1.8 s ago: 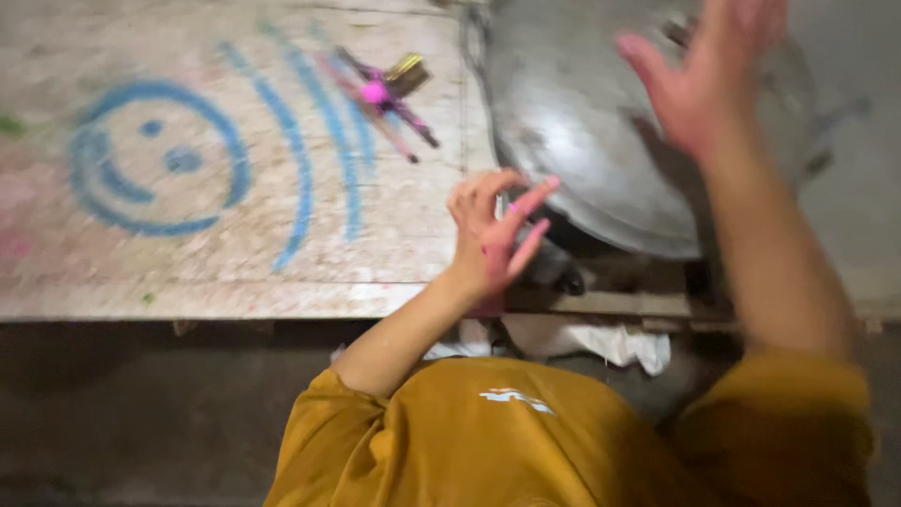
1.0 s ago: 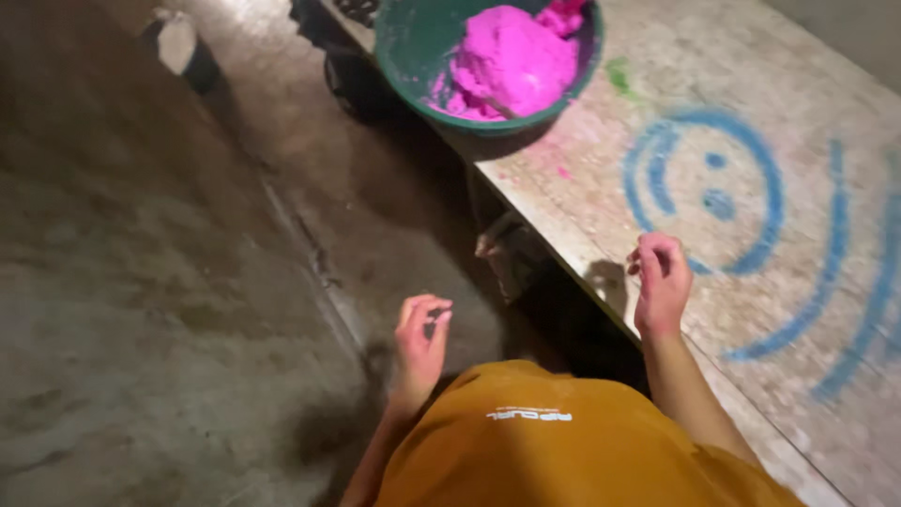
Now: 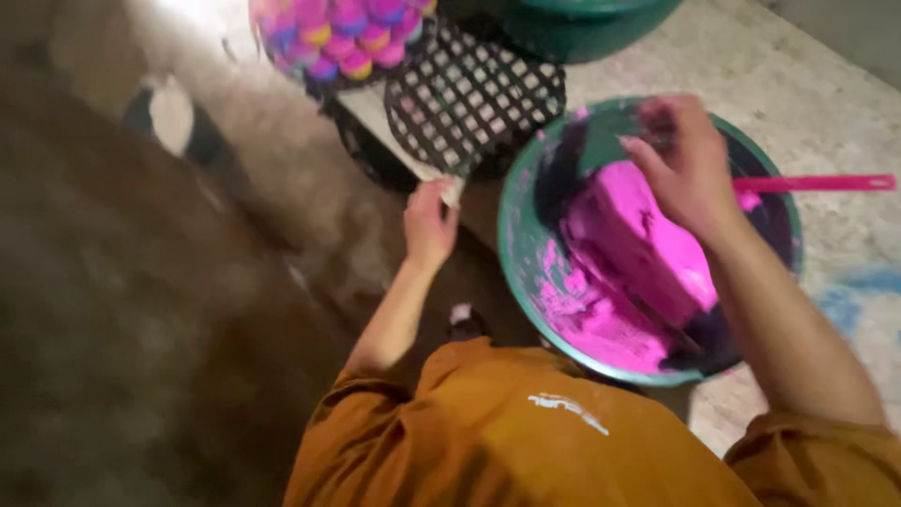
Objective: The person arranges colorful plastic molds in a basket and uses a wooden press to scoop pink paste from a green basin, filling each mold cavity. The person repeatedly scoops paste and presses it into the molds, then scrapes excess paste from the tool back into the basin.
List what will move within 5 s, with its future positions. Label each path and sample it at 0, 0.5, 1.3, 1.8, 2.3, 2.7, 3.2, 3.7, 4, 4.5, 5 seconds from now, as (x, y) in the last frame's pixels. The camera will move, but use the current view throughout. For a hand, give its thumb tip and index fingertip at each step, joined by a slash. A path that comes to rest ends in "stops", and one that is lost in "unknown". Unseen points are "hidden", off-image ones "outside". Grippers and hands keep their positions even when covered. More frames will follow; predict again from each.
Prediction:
round black lattice tray: (474, 99) (482, 107) (423, 152) (329, 157) (675, 255) (880, 313) (844, 274) stops
green basin of empty molds: (584, 21) outside (612, 29) outside outside outside outside outside stops
tray stacked with pink filled molds: (342, 31) (342, 31) (342, 31) (342, 31) (342, 31) (342, 31) (342, 31) (342, 31) (370, 46) (374, 32) (438, 56)
left hand: (453, 201)/(447, 182) (479, 173)/(500, 149) (394, 201)/(424, 188) (232, 131)/(232, 106) outside outside (536, 13)/(497, 0) (227, 84)/(224, 77) (249, 109)/(287, 108) outside outside
right hand: (635, 145)/(656, 113) (597, 31)/(594, 24) (691, 65)/(690, 58) (427, 207)/(390, 158) unknown

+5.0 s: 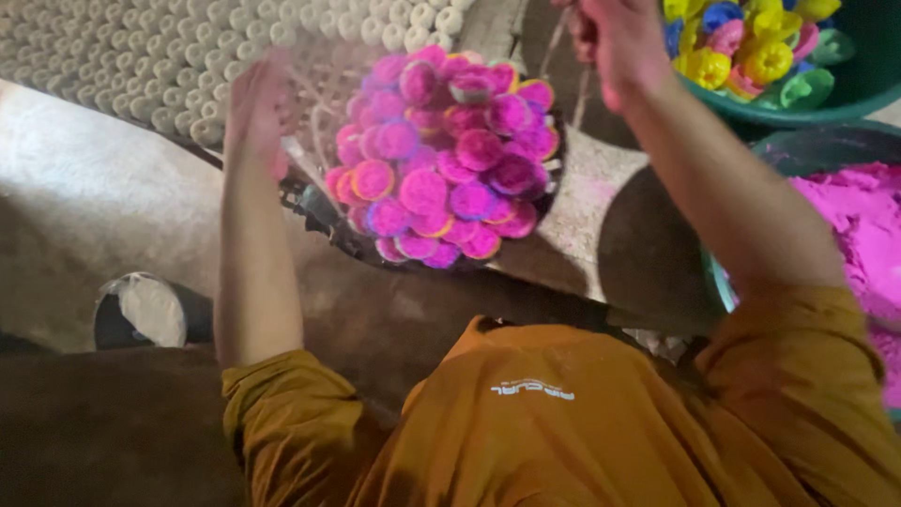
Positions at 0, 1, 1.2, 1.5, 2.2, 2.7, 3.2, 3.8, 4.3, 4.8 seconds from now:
green basin of empty molds: (767, 49) (767, 49) (767, 49) (767, 49) (767, 49) (767, 49) (767, 49) (767, 49) outside outside
tray stacked with pink filled molds: (443, 158) (491, 166) (437, 155) stops
green basin of pink paste: (824, 253) (824, 253) (824, 253) (824, 253) (824, 253) (824, 253) (824, 253) (858, 159) (862, 162) (779, 172)
left hand: (271, 60)/(277, 79) (491, 155)/(483, 127) (550, 220)/(546, 196) (661, 230)/(668, 202) (721, 202)/(735, 167) outside (773, 276)/(756, 270) (722, 318)/(693, 303) (691, 309)/(638, 303) (663, 301)/(611, 285)
right hand: outside/(570, 6) (604, 275)/(584, 234) (726, 373)/(704, 327) outside outside outside outside outside (757, 63)/(755, 33) outside

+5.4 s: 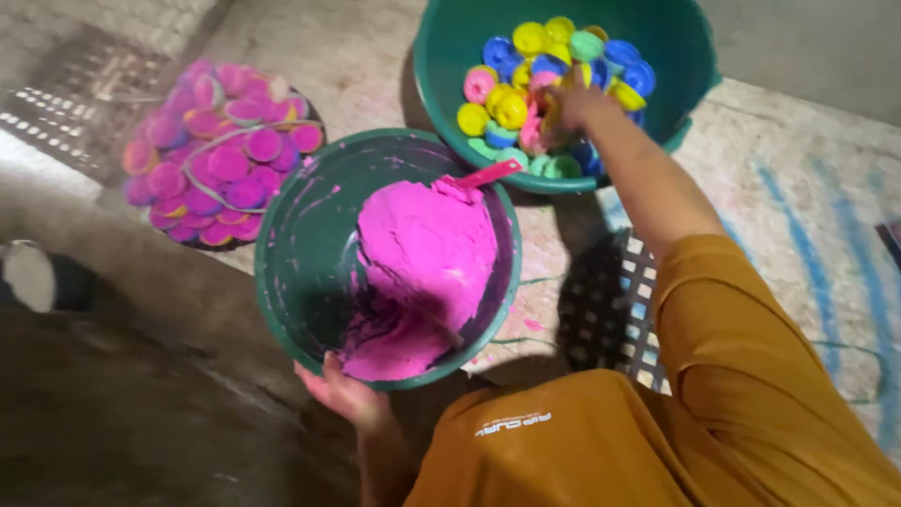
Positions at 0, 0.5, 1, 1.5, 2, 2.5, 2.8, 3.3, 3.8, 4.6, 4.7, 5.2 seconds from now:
blue plastic mold: hidden hidden hidden hidden hidden (742, 270) (682, 259) stops
yellow plastic mold: hidden hidden hidden hidden hidden (700, 231) (676, 231) stops
yellow plastic mold: hidden hidden hidden hidden hidden (773, 208) (773, 208) (774, 231) (764, 239) (750, 378) stops
yellow plastic mold: hidden hidden hidden hidden hidden (550, 249) (552, 271) (554, 305) (566, 259) (587, 302) stops
mint green plastic mold: hidden hidden hidden hidden hidden (597, 204) (597, 204) (597, 204) (574, 209) (638, 278) stops
left hand: (328, 351)/(287, 339) (596, 153)/(616, 116) (582, 108)/(547, 101) (586, 108)/(575, 115) (724, 118)/(701, 97) (680, 282)/(691, 253) (579, 265)/(584, 233) (553, 264)/(559, 255) (578, 220)/(571, 205) (579, 55)/(568, 29) (559, 69)/(540, 48) (574, 116)/(558, 94)
right hand: (545, 143)/(540, 89) (568, 132)/(548, 98) (571, 173)/(578, 108) (573, 157)/(563, 130) (713, 162)/(725, 116) (681, 312)/(698, 267) (694, 281)/(703, 247) (766, 240)/(769, 217) (745, 249)/(775, 229) (608, 110)/(600, 48) (595, 110)/(569, 54) (590, 143)/(558, 89)

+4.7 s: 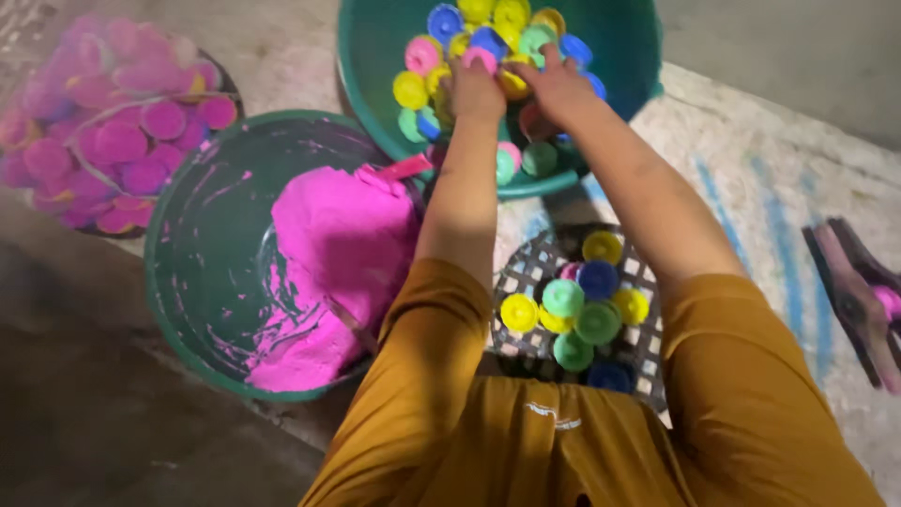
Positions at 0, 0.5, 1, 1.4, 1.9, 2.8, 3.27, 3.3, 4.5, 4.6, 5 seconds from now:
yellow plastic mold: (602, 248) (602, 248) (602, 248) (602, 248) (604, 258) (604, 275) (618, 273) stops
mint green plastic mold: (563, 297) (563, 297) (563, 297) (563, 297) (557, 299) (545, 295) stops
pink plastic mold: hidden hidden hidden hidden (634, 352) (634, 352) (634, 352) (634, 352) (634, 352) (668, 351) (685, 315)
left hand: (501, 77)/(483, 52) (514, 127)/(500, 102) (561, 164)/(564, 121) (593, 365)/(602, 304) (546, 290)/(547, 277) (504, 312)/(503, 304) (527, 311)/(531, 294) (534, 311)/(539, 292) (621, 273)/(643, 245) (633, 287)/(661, 249) (644, 286)/(667, 248)
right hand: (531, 124)/(506, 63) (531, 156)/(502, 96) (601, 167)/(596, 153) (619, 376)/(621, 316) (614, 280)/(615, 259) (611, 267)/(615, 248) (606, 300)/(607, 271) (605, 302)/(609, 270) (660, 308)/(670, 280) (663, 331)/(665, 305) (682, 318)/(687, 308)

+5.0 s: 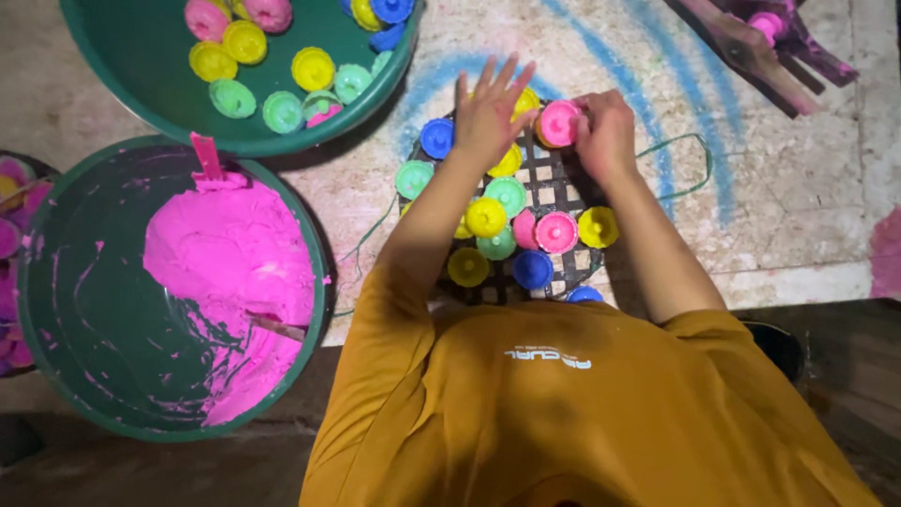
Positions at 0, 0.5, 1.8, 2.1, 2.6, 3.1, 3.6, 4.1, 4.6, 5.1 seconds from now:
yellow plastic mold: (598, 227) (598, 227) (598, 227) (591, 213) (603, 177) stops
pink plastic mold: (559, 123) (519, 152) stops
pink plastic mold: (556, 232) (556, 232) (578, 156) (587, 141) stops
mint green plastic mold: (504, 197) (504, 197) (493, 202) (545, 222) (577, 211) (588, 213) (602, 215) stops
yellow plastic mold: (486, 215) (486, 215) (486, 215) (486, 215) (486, 215) (487, 204) (416, 258) (437, 248) stops
left hand: (534, 120)/(531, 68) (494, 153)/(501, 101) (496, 218)/(499, 169) (548, 239)/(552, 188) (555, 242)/(561, 190) (505, 216)/(499, 171) (430, 263)/(410, 234) (438, 272)/(433, 250) (508, 251)/(491, 203) (513, 257)/(519, 222)
right hand: (581, 128)/(580, 116) (563, 167)/(565, 153) (597, 167)/(598, 151) (610, 200)/(608, 188) (596, 211)/(608, 197) (561, 207)/(562, 196) (481, 213)/(476, 204) (490, 235)/(482, 226) (525, 233)/(520, 215) (547, 280)/(542, 269)

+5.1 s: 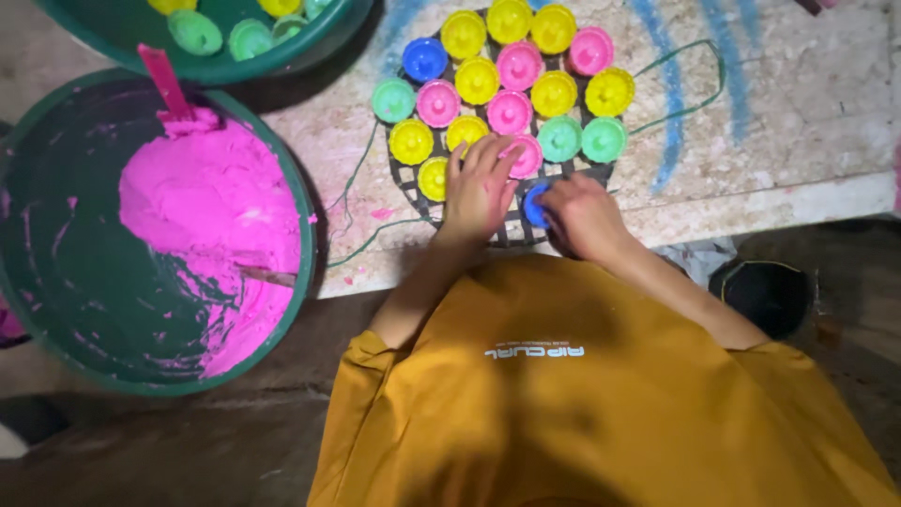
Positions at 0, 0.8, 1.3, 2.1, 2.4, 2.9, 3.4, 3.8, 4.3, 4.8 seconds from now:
blue plastic mold: (539, 206) (583, 165) (585, 150) stops
blue plastic mold: (587, 232) (588, 231) (521, 200) (544, 177) stops
blue plastic mold: hidden hidden hidden hidden hidden hidden outside (490, 94) (540, 218) (554, 204)
blue plastic mold: hidden hidden hidden hidden hidden hidden outside (562, 66) (589, 188) (594, 184)
left hand: (517, 183)/(522, 144) (600, 163)/(609, 99) (538, 214)/(529, 151) (482, 90)/(445, 31) (464, 53)/(427, 8) (476, 44)/outside outside (480, 105)/(471, 41) (522, 246)/(533, 230) (548, 211)/(544, 169)
right hand: (553, 209)/(547, 197) (581, 246)/(593, 198) (563, 197)/(569, 174) outside outside outside outside (547, 111)/(536, 86) (613, 205)/(608, 194) (610, 209)/(604, 193)

